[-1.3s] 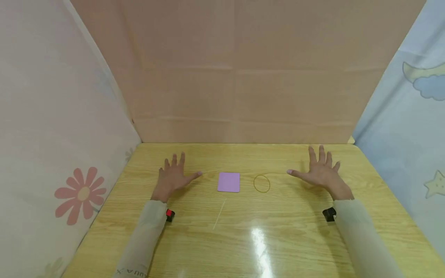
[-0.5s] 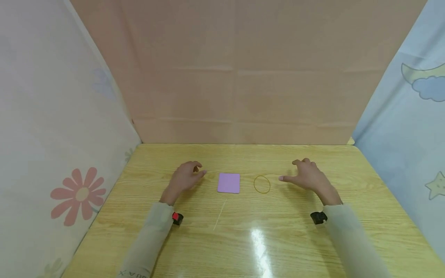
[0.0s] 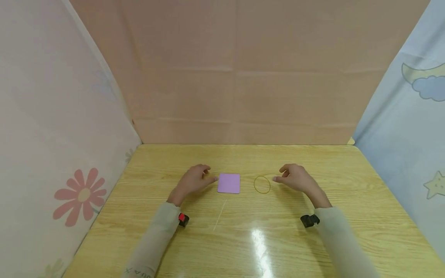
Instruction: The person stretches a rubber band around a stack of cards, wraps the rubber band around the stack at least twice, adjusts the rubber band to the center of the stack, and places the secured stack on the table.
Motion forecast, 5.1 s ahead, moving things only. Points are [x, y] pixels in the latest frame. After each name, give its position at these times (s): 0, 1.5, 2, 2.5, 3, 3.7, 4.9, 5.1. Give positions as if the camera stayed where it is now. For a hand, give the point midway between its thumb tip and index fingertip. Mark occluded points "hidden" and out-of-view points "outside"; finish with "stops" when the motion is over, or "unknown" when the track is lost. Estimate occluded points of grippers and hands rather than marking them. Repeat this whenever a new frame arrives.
left hand: [216, 176] [229, 180] [230, 183] [230, 183] [230, 183] [230, 182] [226, 179] [227, 180]
right hand: [281, 177] [273, 185] [272, 185] [273, 184] [277, 184] [278, 184] [267, 182] [266, 182]

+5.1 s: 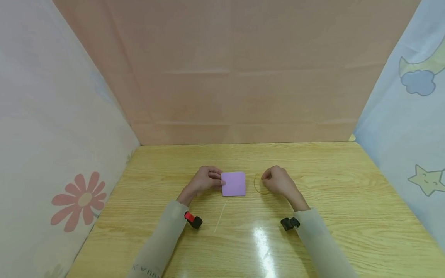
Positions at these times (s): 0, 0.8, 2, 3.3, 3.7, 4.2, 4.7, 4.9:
stack of purple cards: [234, 184] [237, 184] [238, 182] [236, 176] [232, 171] [230, 168] [228, 164] [228, 164]
yellow rubber band: [262, 184] [258, 171] [255, 174] [245, 172] [242, 168] [240, 168] stops
left hand: [227, 181] [230, 181] [231, 179] [228, 174] [225, 170] [224, 168] [221, 165] [221, 164]
right hand: [267, 182] [259, 172] [253, 175] [250, 175] [249, 177] [247, 179] [246, 181] [246, 183]

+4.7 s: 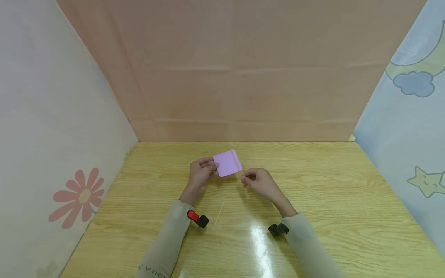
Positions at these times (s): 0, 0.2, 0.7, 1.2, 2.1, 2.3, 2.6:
yellow rubber band: [237, 165] [237, 165] [235, 164] [238, 166] [236, 162] [235, 159] [235, 153]
right hand: [245, 180] [245, 182] [246, 183] [248, 186] [240, 182] [240, 171] [248, 162]

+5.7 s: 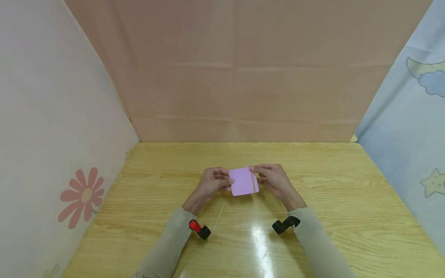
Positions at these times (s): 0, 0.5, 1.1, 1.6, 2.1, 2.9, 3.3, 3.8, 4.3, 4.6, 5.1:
stack of purple cards: [243, 181] [243, 184] [243, 188] [244, 190] [242, 185] [242, 186] [241, 187] [240, 187] [238, 188] stops
yellow rubber band: [252, 181] [252, 184] [252, 189] [253, 192] [251, 186] [250, 187] [250, 188] [248, 188] [247, 189] stops
right hand: [254, 170] [256, 174] [260, 182] [265, 184] [257, 177] [256, 177] [254, 177] [253, 177] [251, 178] [251, 179] [249, 182]

